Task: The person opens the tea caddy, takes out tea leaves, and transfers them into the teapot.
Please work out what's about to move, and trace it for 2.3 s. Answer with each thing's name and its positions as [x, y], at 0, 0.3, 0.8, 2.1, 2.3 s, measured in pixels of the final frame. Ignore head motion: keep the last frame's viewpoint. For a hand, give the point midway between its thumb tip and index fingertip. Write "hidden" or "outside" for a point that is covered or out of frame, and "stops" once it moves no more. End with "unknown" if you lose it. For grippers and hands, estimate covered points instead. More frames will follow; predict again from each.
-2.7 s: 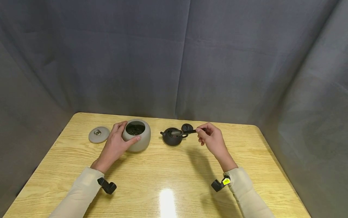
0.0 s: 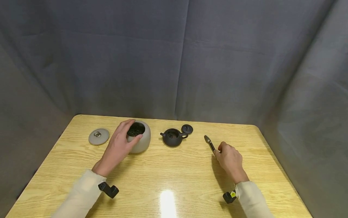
left hand: [142, 126] [160, 130] [169, 130] [172, 135] [172, 135]
right hand: [215, 148] [207, 136] [191, 126] [192, 124] [188, 124]

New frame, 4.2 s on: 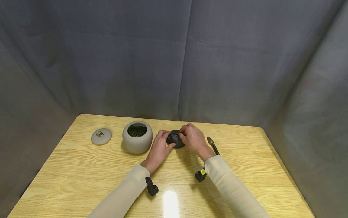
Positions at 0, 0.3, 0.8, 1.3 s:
left hand: [174, 136] [172, 141] [160, 158] [124, 155]
right hand: [180, 133] [180, 135] [171, 139] [157, 136]

